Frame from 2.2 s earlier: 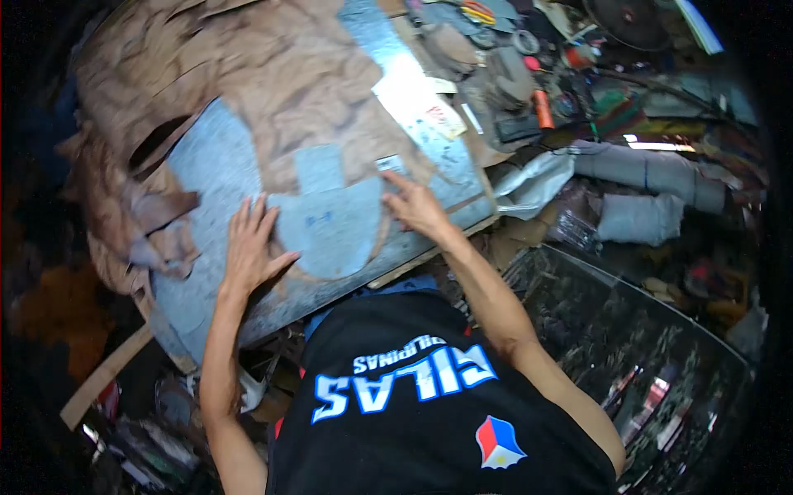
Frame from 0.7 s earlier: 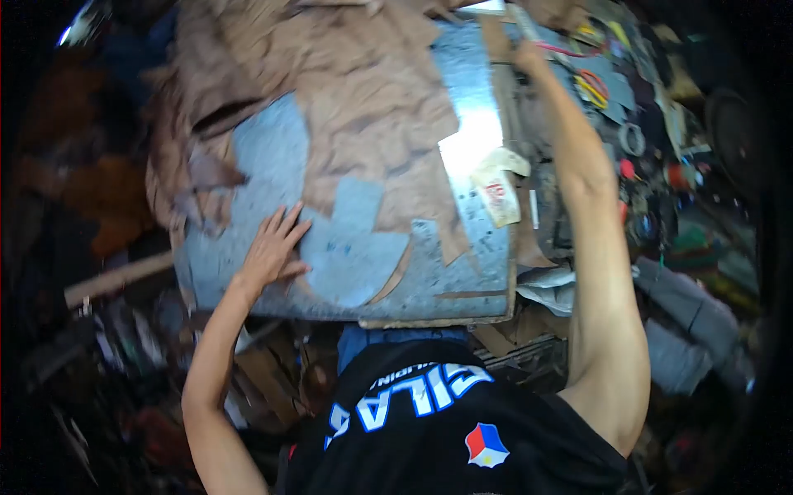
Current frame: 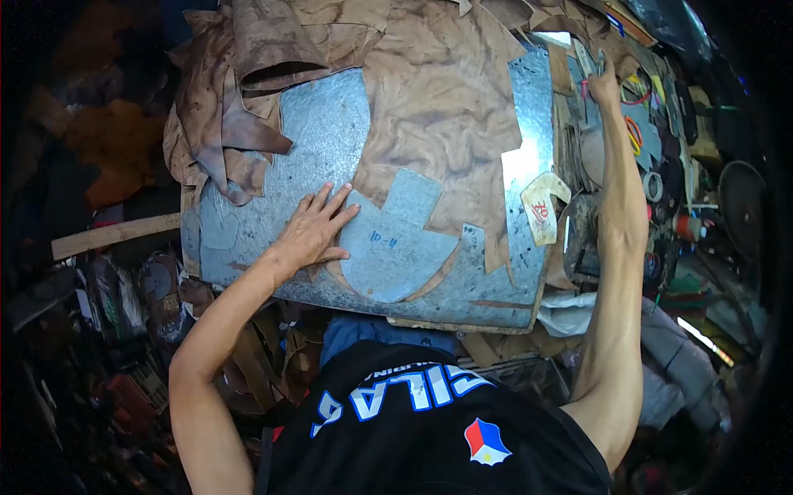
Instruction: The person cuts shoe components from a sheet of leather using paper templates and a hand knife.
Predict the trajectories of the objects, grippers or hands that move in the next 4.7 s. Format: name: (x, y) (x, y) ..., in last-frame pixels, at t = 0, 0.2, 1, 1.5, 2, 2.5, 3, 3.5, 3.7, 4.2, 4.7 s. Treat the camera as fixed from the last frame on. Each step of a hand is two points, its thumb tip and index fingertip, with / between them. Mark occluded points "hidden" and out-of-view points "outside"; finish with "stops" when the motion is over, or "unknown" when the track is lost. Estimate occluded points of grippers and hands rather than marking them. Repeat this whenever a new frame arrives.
hand knife: (601, 64) (607, 108) hidden hidden hidden (330, 268) (346, 302) (353, 304) (364, 307) (387, 311) (394, 311)
left hand: (343, 257)/(355, 208) (344, 256)/(358, 224) (391, 258)/(386, 218) (385, 267)/(385, 212) (389, 274)/(397, 224) (352, 243)/(364, 227) (348, 247)/(372, 224) (357, 277)/(391, 224) (360, 281)/(389, 222) (359, 282)/(384, 221) (386, 290)/(383, 224)
right hand: (588, 68)/(602, 58) (595, 119)/(601, 108) (342, 214)/(352, 199) (337, 210)/(349, 199) (333, 240)/(342, 228) (331, 276)/(339, 262) (348, 308)/(352, 294) (358, 313)/(358, 295) (370, 317)/(367, 299) (396, 319)/(389, 306) (407, 318)/(395, 304)

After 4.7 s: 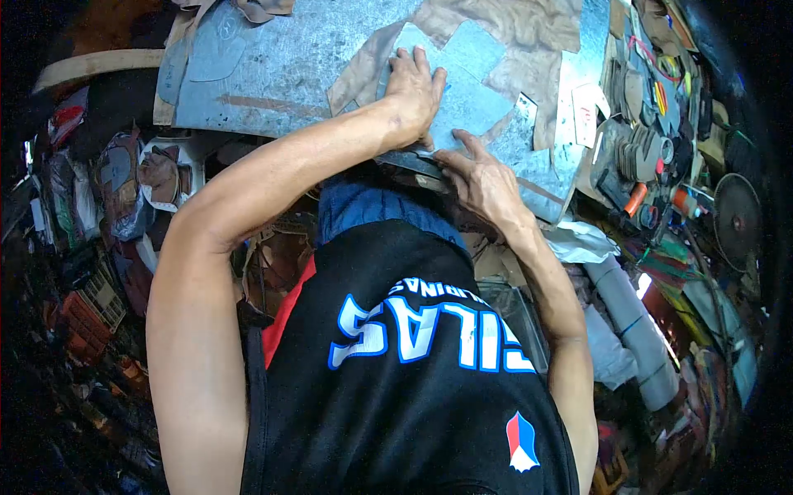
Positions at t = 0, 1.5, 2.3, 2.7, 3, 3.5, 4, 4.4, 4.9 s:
hand knife: (440, 163) (501, 103) (426, 29) (447, 50) (450, 52) (457, 43) (469, 20) (478, 15) (482, 14)
left hand: (424, 142)/(439, 66) (421, 96)/(422, 62) (409, 73)/(414, 49) (413, 77)/(426, 50) (413, 70)/(434, 51) stops
right hand: (455, 174)/(442, 155) (501, 116)/(502, 96) (437, 36)/(429, 22) (461, 60)/(450, 44) (464, 62)/(455, 47) (480, 40)/(459, 36) (483, 18)/(464, 14) (487, 14)/(473, 11) (492, 14)/(480, 11)

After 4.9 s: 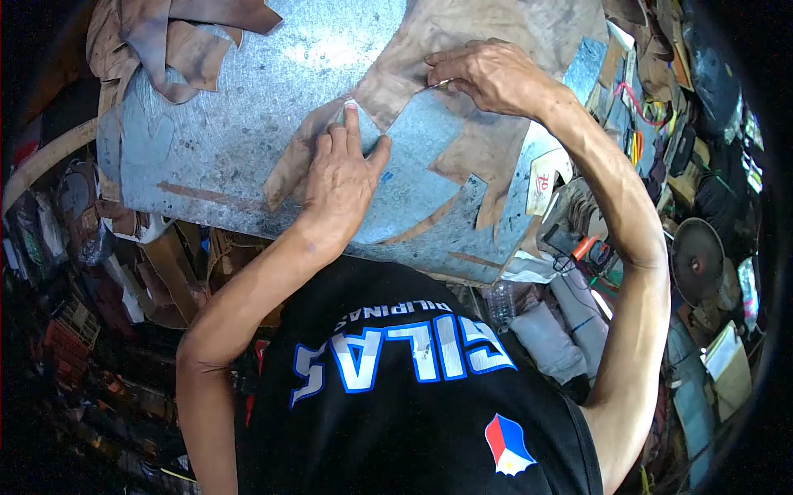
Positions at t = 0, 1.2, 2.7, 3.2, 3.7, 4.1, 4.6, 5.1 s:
hand knife: (442, 83) (448, 105) (471, 155) (455, 159) (427, 190) (454, 193) (449, 185) (450, 184)
left hand: (352, 164)/(382, 136) (371, 164)/(414, 135) (374, 157)/(417, 135) (371, 177)/(436, 146) (371, 179)/(436, 146) (392, 181)/(417, 158) (380, 198)/(424, 168) (389, 188)/(435, 176)
right hand: (455, 85)/(441, 77) (461, 116)/(453, 99) (475, 165)/(479, 148) (459, 165)/(461, 158) (428, 194)/(431, 188) (459, 200)/(461, 186) (459, 196)/(456, 181) (458, 192)/(452, 174)

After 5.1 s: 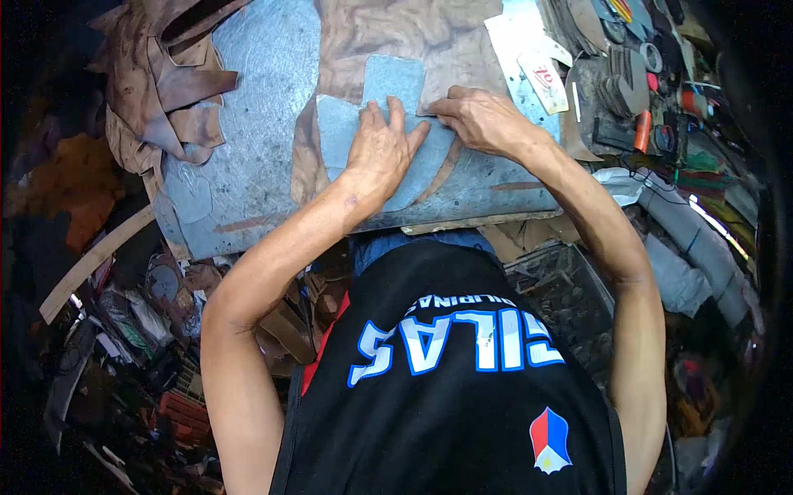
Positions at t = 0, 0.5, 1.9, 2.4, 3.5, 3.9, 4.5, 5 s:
blue-grey paper template: (399, 134) (399, 134) (399, 134) (399, 134) (399, 134) (399, 134) (496, 154) (512, 156)
hand knife: (436, 115) (484, 117) (449, 158) (402, 228) (501, 281) (450, 199) (553, 196) (571, 194)
rounded brown leather shoe piece: hidden hidden hidden hidden hidden hidden (376, 164) (394, 155)
thin curved leather strip: hidden (444, 169) (444, 169) (444, 169) (500, 247) hidden hidden hidden
left hand: (387, 147)/(423, 117) (389, 157)/(425, 119) (405, 167)/(442, 137) (403, 174)/(442, 137) (330, 204)/(323, 151) (343, 208)/(337, 161) (362, 216)/(336, 154) (405, 214)/(395, 194)
right hand: (447, 117)/(434, 106) (493, 119)/(485, 110) (447, 168)/(458, 155) (400, 229)/(410, 222) (488, 269)/(499, 263) (431, 192)/(445, 175) (539, 188)/(543, 185) (558, 188)/(558, 183)

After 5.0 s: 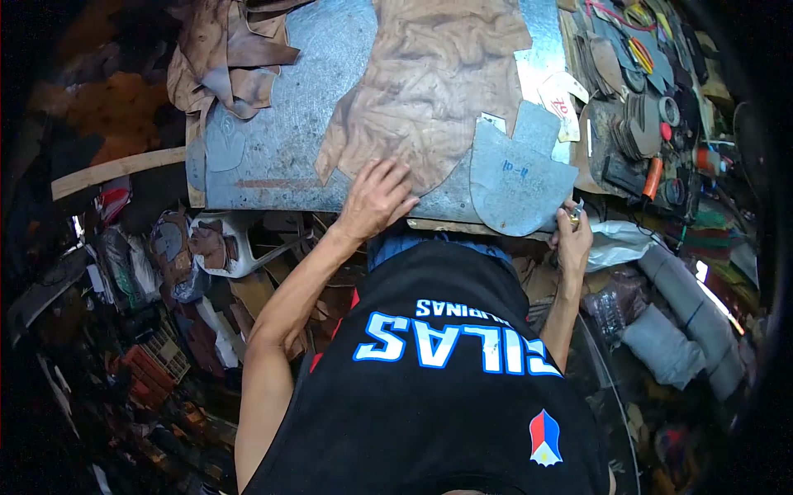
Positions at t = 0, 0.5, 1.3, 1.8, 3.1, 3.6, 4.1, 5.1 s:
blue-grey paper template: (522, 174) (524, 169) (524, 169) (524, 169) (524, 169) (524, 169) (517, 174) (527, 200)
hand knife: (574, 218) (495, 186) (466, 177) (488, 240) (637, 26) (562, 169) (522, 215) (534, 287)
large brown leather sheet: (444, 52) (446, 36) (450, 20) (451, 13) (443, 14) stops
rounded brown leather shoe piece: (415, 146) (401, 125) (402, 153) (433, 189) (583, 0) stops
angular brown leather scrap: (332, 146) (331, 148) (279, 143) (279, 143) (279, 143) (279, 143) (279, 173) hidden
left hand: (413, 203)/(409, 182) (401, 164)/(391, 171) unknown
right hand: (561, 209)/(562, 207) (469, 181)/(466, 182) (443, 169)/(449, 183) (473, 226)/(472, 231) (626, 21)/(627, 30) (555, 152)/(561, 144) (509, 207)/(530, 193) (551, 264)/(552, 259)

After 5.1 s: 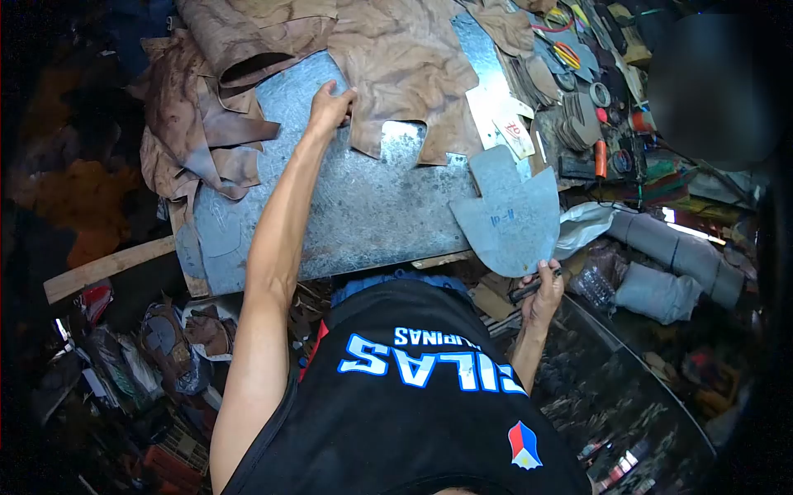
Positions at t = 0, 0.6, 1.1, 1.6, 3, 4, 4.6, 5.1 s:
blue-grey paper template: (509, 217) (546, 205) (544, 191) (550, 198) (344, 256) (463, 211) (463, 214) (478, 248)
hand knife: (535, 283) (544, 273) (538, 270) (538, 279) (420, 276) (510, 247) (511, 247) (518, 279)
large brown leather sheet: (399, 72) (396, 151) (396, 153) (392, 145) (392, 145) (383, 121) (386, 128) (399, 155)
left hand: (353, 90)/(344, 89) (355, 203)/(353, 204) (341, 188)/(328, 173) (453, 178)/(442, 140) (293, 276)/(289, 272) (311, 117)/(307, 107) (322, 102)/(316, 95) (337, 139)/(329, 127)
right hand: (544, 261)/(542, 256) (565, 251)/(564, 243) (556, 250)/(558, 241) (554, 256)/(556, 249) (405, 277)/(406, 268) (493, 242)/(492, 244) (495, 241)/(493, 243) (504, 273)/(503, 273)

